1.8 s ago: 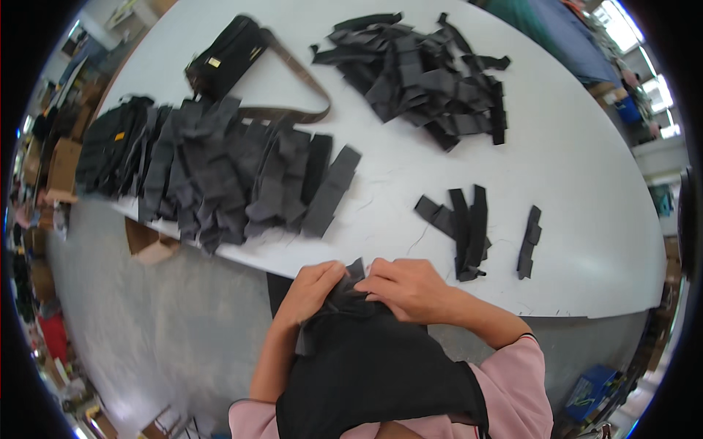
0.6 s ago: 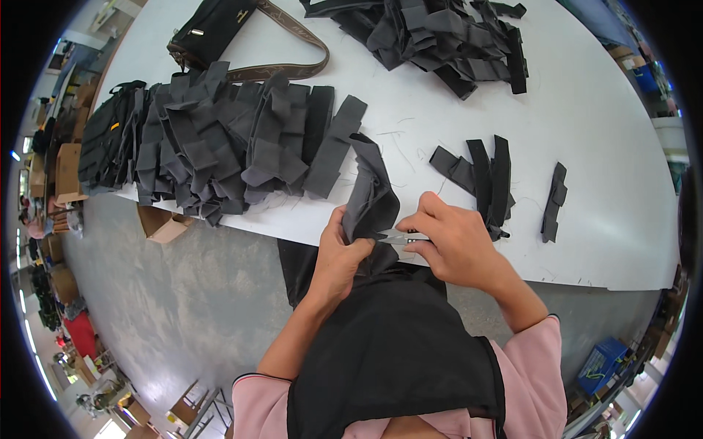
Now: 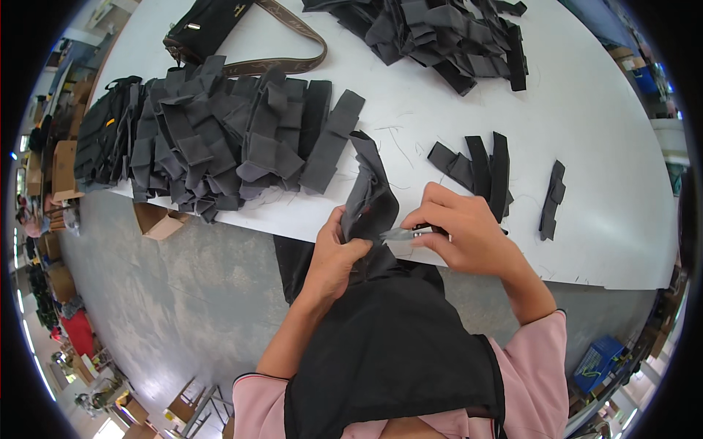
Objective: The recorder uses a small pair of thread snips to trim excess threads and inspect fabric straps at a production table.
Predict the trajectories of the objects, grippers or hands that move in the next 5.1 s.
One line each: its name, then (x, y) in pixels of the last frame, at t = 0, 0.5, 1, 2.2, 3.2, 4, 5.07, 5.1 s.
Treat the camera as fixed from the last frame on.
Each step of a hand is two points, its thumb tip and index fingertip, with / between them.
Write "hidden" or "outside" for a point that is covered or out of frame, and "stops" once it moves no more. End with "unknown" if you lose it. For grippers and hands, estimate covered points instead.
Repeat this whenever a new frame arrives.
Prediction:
dark gray fabric strap: (370, 200) (343, 198) (325, 191) (331, 187) (330, 196) (334, 200) (311, 215) (307, 217)
thread snips with orange loop: (414, 232) (392, 219) (381, 251) (385, 230) (369, 242) (386, 233) (362, 255) (356, 257)
left hand: (371, 243)/(367, 207) (350, 204)/(359, 190) (302, 190)/(352, 185) (310, 198)/(352, 184) (311, 208)/(346, 195) (311, 207)/(339, 197) (316, 209)/(325, 223) (316, 211)/(325, 225)
right hand: (418, 247)/(414, 233) (382, 229)/(384, 213) (374, 256)/(382, 236) (382, 235)/(388, 219) (367, 245)/(371, 234) (387, 236)/(391, 225) (357, 261)/(358, 240) (354, 263)/(354, 244)

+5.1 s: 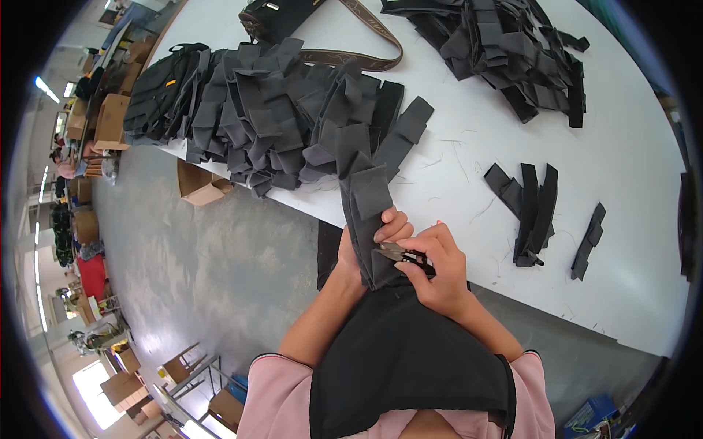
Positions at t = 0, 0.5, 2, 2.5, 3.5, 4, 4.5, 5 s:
dark gray fabric strap: (367, 209) (372, 212) (389, 226) (388, 230) (393, 256) (397, 261) (414, 234) (410, 207)
thread snips with orange loop: (405, 256) (386, 254) (417, 250) (427, 223) (421, 235) (434, 226) (455, 201) (468, 182)
left hand: (376, 205)/(383, 219) (381, 207)/(388, 228) (383, 211)/(395, 196) (385, 216)/(401, 220) (406, 242)/(396, 207) (410, 240)/(408, 219) (430, 231)/(435, 215) (425, 225)/(426, 200)
right hand: (402, 261)/(408, 243) (390, 258)/(389, 243) (395, 253)/(397, 239) (432, 232)/(434, 215) (426, 242)/(423, 225) (433, 231)/(437, 212) (445, 207)/(448, 197) (448, 185)/(450, 197)

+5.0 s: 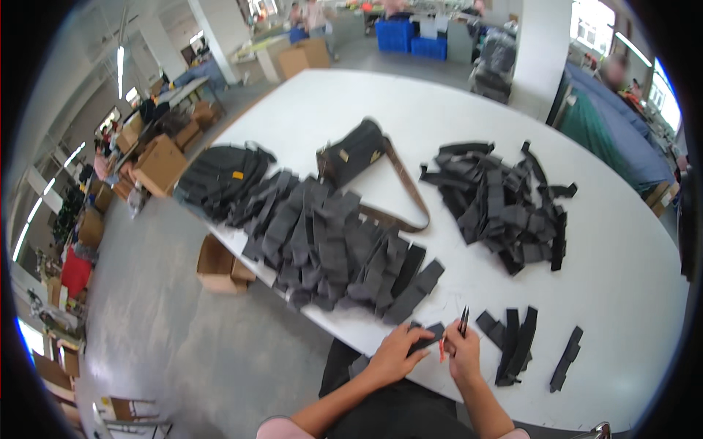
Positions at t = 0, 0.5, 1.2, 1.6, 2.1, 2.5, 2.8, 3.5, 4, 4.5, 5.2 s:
dark gray fabric strap: (418, 339) (410, 326) (410, 328) (414, 321) (421, 346) (413, 354) (414, 358) stops
thread snips with orange loop: (462, 324) (464, 336) (450, 341) (454, 333) (463, 323) (451, 349) (442, 351) (443, 349) (446, 351) (440, 353) (429, 351)
left hand: (428, 353)/(431, 336) (416, 339)/(419, 321) (416, 344)/(424, 328) (417, 340)/(425, 324) (409, 341)/(416, 326) (419, 347)/(421, 344) (422, 351)/(425, 347) (421, 350)/(427, 349) (421, 348)/(429, 349) (425, 352)/(427, 347) (426, 360)/(428, 349)
right hand: (448, 325)/(448, 334) (451, 335)/(458, 335) (445, 343)/(452, 331) (449, 337)/(454, 325) (444, 327)/(453, 335) (446, 353)/(455, 342) (442, 356)/(446, 344) (439, 357)/(443, 343) (442, 358)/(446, 347) (440, 356)/(445, 344) (434, 356)/(435, 344)

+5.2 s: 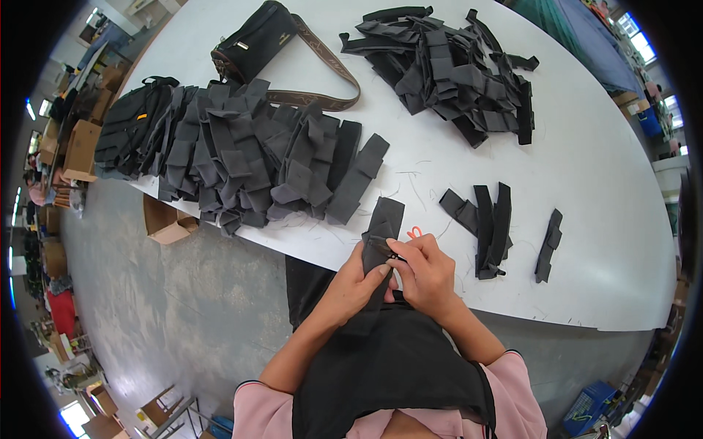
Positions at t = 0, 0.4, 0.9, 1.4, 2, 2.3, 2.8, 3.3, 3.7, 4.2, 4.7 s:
dark gray fabric strap: (376, 263) (373, 257) (372, 271) (374, 265) (373, 264) (376, 266) (376, 266) (376, 270) (368, 250) stops
thread snips with orange loop: (389, 252) (409, 252) (395, 279) (422, 254) (395, 269) (394, 270) (398, 271) (394, 274) (413, 274) (401, 272) (407, 278)
left hand: (387, 264)/(388, 248) (382, 263)/(384, 245) (371, 262)/(368, 254) (375, 272)/(379, 257) (376, 275)/(375, 256) (382, 277)/(382, 259) (380, 277)/(382, 261) (382, 279)/(384, 266) (370, 256)/(370, 237) stops
right hand: (397, 257)/(393, 242) (404, 255)/(408, 239) (383, 275)/(384, 268) (404, 251)/(399, 234) (399, 278)/(392, 258) (396, 279)/(390, 261) (400, 280)/(395, 263) (400, 280)/(392, 265) (415, 283)/(414, 266) (403, 277)/(400, 262) (404, 283)/(403, 268)

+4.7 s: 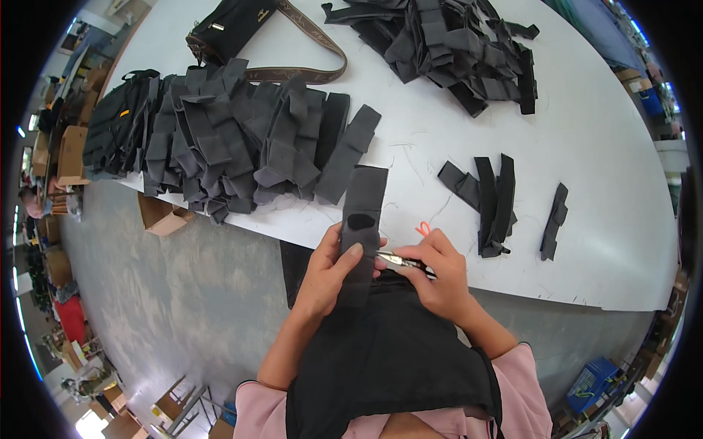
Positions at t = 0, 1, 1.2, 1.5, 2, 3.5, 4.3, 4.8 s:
dark gray fabric strap: (360, 236) (363, 243) (366, 244) (371, 242) (378, 242) (376, 238) (351, 208) (353, 205)
thread snips with orange loop: (404, 261) (400, 227) (392, 231) (393, 239) (396, 237) (404, 218) (396, 273) (399, 274)
left hand: (360, 244)/(360, 221) (362, 253)/(364, 223) (367, 257)/(362, 222) (372, 259)/(365, 223) (377, 262)/(371, 225) (377, 248)/(372, 220) (338, 187)/(346, 173) (338, 186)/(347, 174)
right hand: (401, 266)/(399, 251) (405, 237)/(406, 221) (402, 239)/(402, 222) (397, 242)/(391, 221) (402, 243)/(393, 221) (403, 223)/(401, 207) (397, 280)/(395, 264) (401, 278)/(397, 265)

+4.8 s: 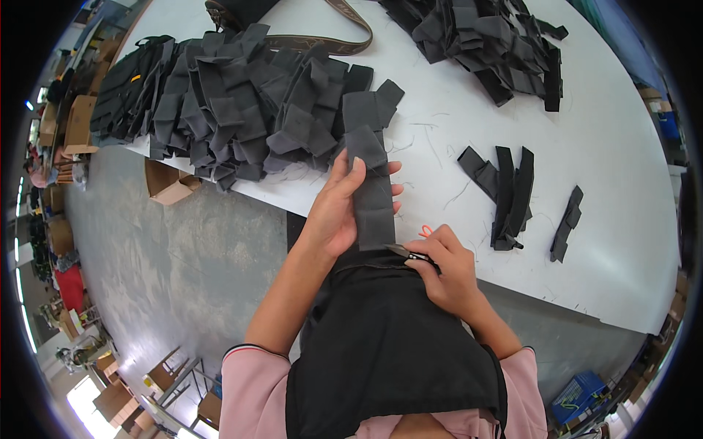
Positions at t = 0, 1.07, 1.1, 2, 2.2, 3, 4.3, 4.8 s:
dark gray fabric strap: (371, 179) (372, 184) (372, 183) (355, 182) (356, 184) (363, 183) (377, 231) (368, 225)
thread snips with orange loop: (413, 256) (424, 248) (420, 240) (416, 240) (410, 236) (400, 240) (423, 239) (414, 166)
left hand: (358, 157)/(367, 146) (363, 165)/(375, 156) (363, 164)/(374, 153) (348, 158)/(352, 145) (347, 160)/(354, 148) (358, 168)/(357, 147) (381, 245)/(366, 218) (378, 247)/(372, 242)
right hand: (413, 260)/(412, 246) (411, 275)/(401, 253) (408, 263)/(401, 237) (409, 250)/(412, 226) (401, 248)/(404, 225) (406, 249)/(405, 232) (402, 229)/(401, 217) (384, 170)/(385, 175)

